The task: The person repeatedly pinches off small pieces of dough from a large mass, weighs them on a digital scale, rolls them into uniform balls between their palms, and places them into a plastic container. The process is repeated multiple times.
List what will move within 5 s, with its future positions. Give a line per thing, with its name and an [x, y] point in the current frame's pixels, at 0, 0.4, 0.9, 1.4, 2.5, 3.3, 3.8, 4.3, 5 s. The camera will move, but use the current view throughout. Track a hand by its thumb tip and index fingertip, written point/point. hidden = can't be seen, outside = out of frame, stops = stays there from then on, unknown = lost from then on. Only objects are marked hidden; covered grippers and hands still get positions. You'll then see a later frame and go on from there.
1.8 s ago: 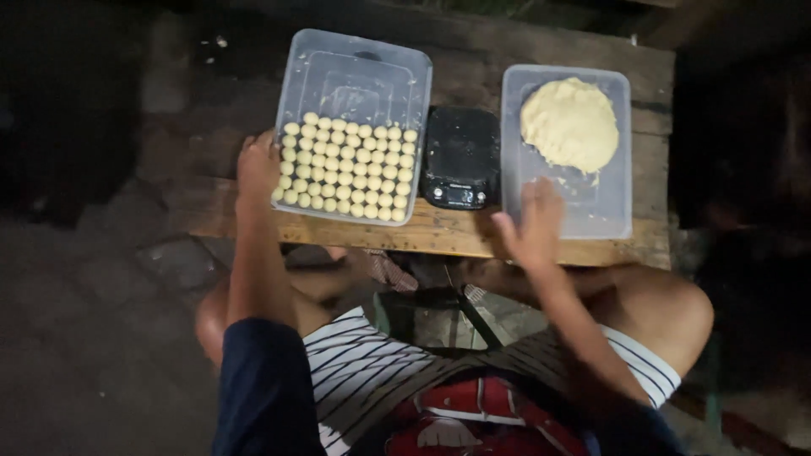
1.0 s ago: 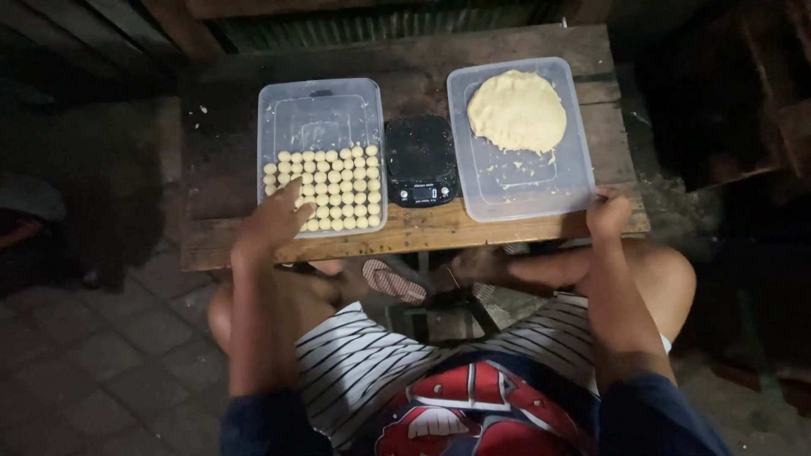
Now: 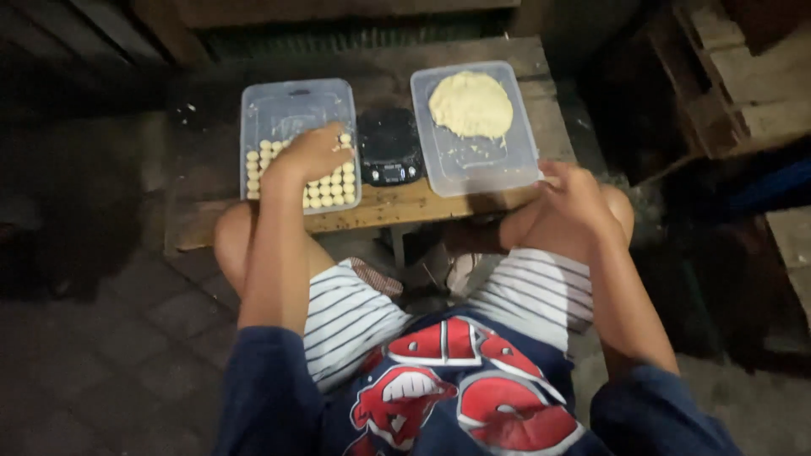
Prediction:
small dough piece: hidden hidden hidden hidden [493, 120] [497, 131] [483, 132] [384, 133] [386, 132]
left hand: [351, 150]/[339, 125] [345, 170]/[331, 143] [339, 185]/[329, 154] [335, 184]/[327, 152] [334, 184]/[325, 155] [335, 184]/[328, 155] [336, 187]/[329, 157] [336, 187]/[328, 164] [344, 191]/[337, 165]
right hand: [536, 184]/[538, 166] [495, 153]/[509, 136] [485, 133]/[509, 126] [489, 133]/[497, 129] [503, 123]/[503, 123] [498, 136]/[504, 131] [493, 130]/[488, 136] [384, 138]/[392, 134] [474, 168]/[487, 154]

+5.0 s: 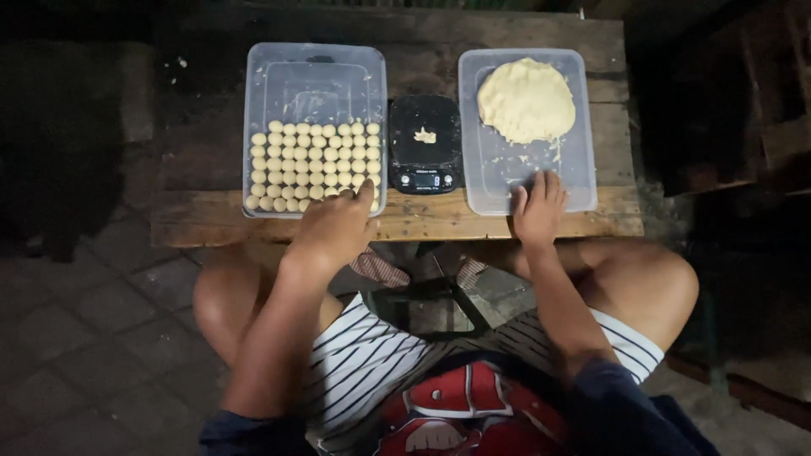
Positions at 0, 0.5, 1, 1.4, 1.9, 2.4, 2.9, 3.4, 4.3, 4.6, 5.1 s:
small dough piece: [424, 136] [424, 136] [424, 136] [424, 136] [424, 136] [418, 136] [422, 137] [422, 137] [422, 137] [418, 135] [438, 125]
left hand: [376, 224]/[368, 187] [380, 231]/[372, 194] [378, 226]/[373, 193] [376, 225]/[374, 192] [381, 227]/[377, 194] [378, 223]/[379, 191] [377, 223]/[375, 211] [380, 227]/[377, 203] [377, 226]/[372, 196] [376, 221]/[373, 191] [396, 190]/[385, 171]
right hand: [520, 188]/[538, 173] [529, 186]/[536, 192] [543, 140]/[549, 137] [555, 135]/[560, 139] [516, 141]/[520, 143] [426, 133]/[426, 128] [461, 189]/[468, 176] [465, 191]/[475, 173] [441, 146]/[440, 137] [421, 132]/[419, 109] [443, 132]/[445, 113]

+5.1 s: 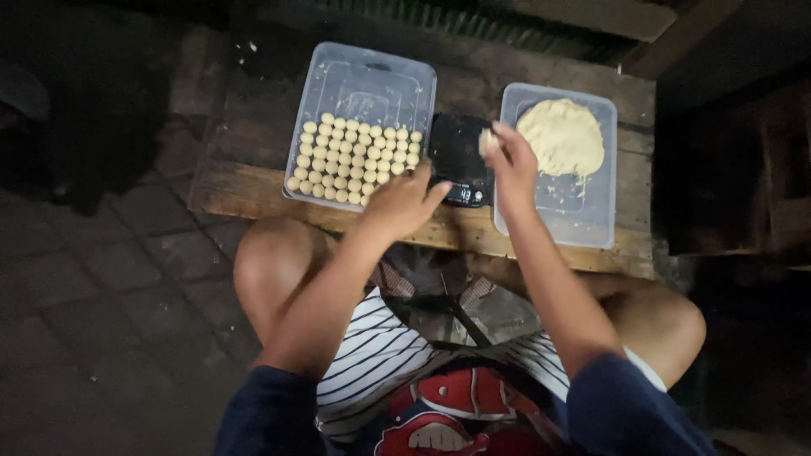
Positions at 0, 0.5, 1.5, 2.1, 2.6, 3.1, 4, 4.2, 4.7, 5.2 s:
left hand: [446, 190]/[434, 173] [527, 232]/[537, 227] [499, 229]/[517, 222] [495, 248]/[507, 254] [482, 239]/[503, 214] [487, 242]/[503, 207] [516, 268]/[517, 254] [486, 281]/[496, 235] [499, 259]/[507, 254] [469, 256]/[482, 259]
right hand: [489, 149]/[494, 132] [525, 289]/[561, 222] [502, 278]/[530, 211] [483, 294]/[507, 224] [462, 301]/[475, 242] [495, 270]/[512, 207] [497, 268]/[500, 222] [488, 277]/[495, 226] [482, 296]/[495, 240] [484, 276]/[495, 235]

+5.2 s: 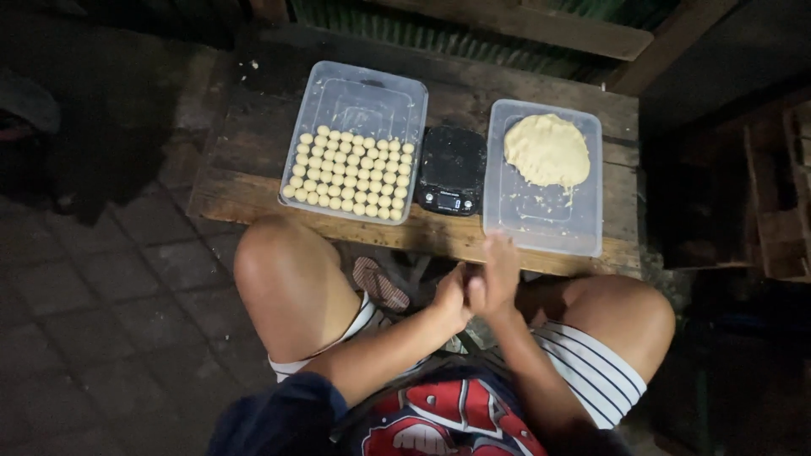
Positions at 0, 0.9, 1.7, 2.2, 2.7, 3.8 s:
left hand: [464, 264]/[477, 268] [425, 204]/[421, 214] [314, 122]/[308, 117] [310, 124]/[309, 120] [306, 127]/[311, 128] [495, 248]/[493, 242]
right hand: [476, 281]/[485, 240] [474, 231]/[483, 221] [463, 228]/[478, 212] [462, 226]/[475, 211] [464, 226]/[477, 211] [517, 222]/[533, 211]

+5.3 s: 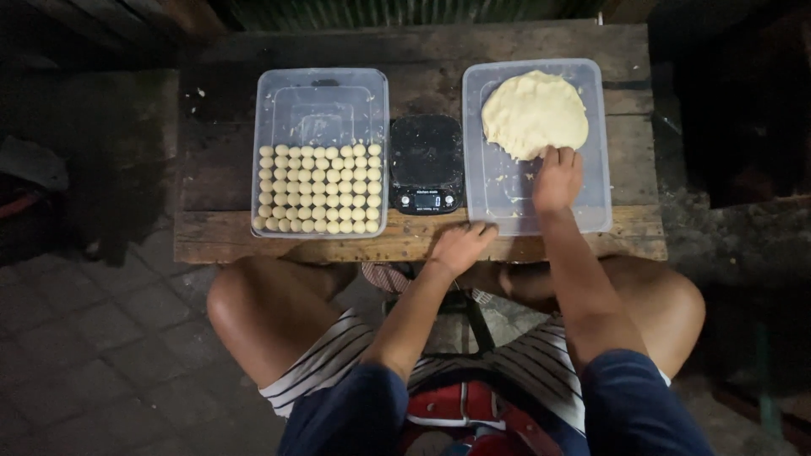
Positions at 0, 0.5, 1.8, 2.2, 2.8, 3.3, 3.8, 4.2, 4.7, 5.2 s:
small dough piece: [544, 152] [556, 161] [529, 192] [448, 166] [443, 118] [441, 103] [432, 106] [427, 154] stops
left hand: [481, 240]/[493, 232] [480, 237]/[494, 230] [481, 239]/[491, 231] [449, 318]/[454, 295] [448, 303]/[459, 289] [454, 301]/[458, 300] [450, 293]/[452, 294] [441, 310]/[450, 303] [444, 316]/[457, 298] [444, 317]/[460, 294]
right hand: [549, 155]/[550, 150] [550, 168]/[560, 160] [523, 192]/[537, 193] [445, 163]/[447, 154] [458, 160]/[455, 156] [449, 102]/[457, 93] [437, 109]/[442, 106] [435, 152]/[443, 143] [531, 171]/[555, 159] [534, 163]/[555, 154]

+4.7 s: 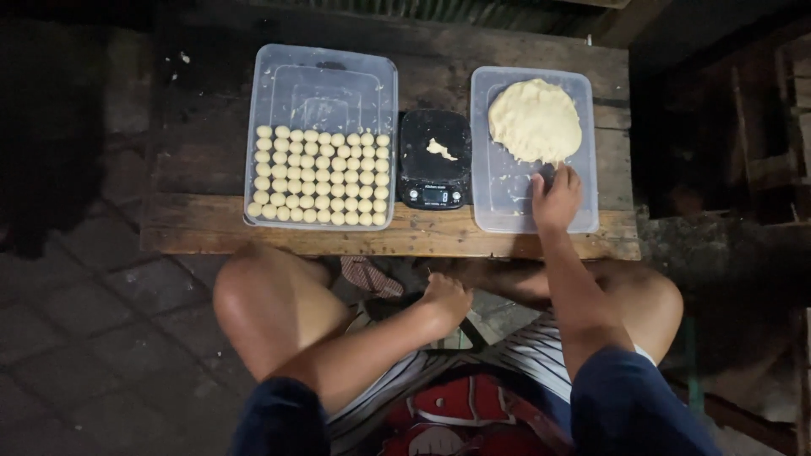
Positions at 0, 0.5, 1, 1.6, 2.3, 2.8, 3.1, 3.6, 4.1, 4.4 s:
left hand: [452, 311]/[462, 293] [446, 312]/[460, 290] [450, 311]/[460, 291] [451, 319]/[459, 302] [446, 321]/[469, 288] [448, 320]/[460, 296] [445, 312]/[458, 294] [449, 299]/[452, 289] [437, 201]/[459, 211] [459, 242]/[470, 228]
right hand: [534, 173]/[557, 163] [535, 167]/[556, 159] [540, 159]/[545, 160] [465, 146]/[460, 150] [507, 172]/[515, 170] [509, 212]/[525, 203] [489, 195]/[499, 189] [430, 147]/[436, 145] [449, 237]/[448, 240] [455, 279]/[467, 231]

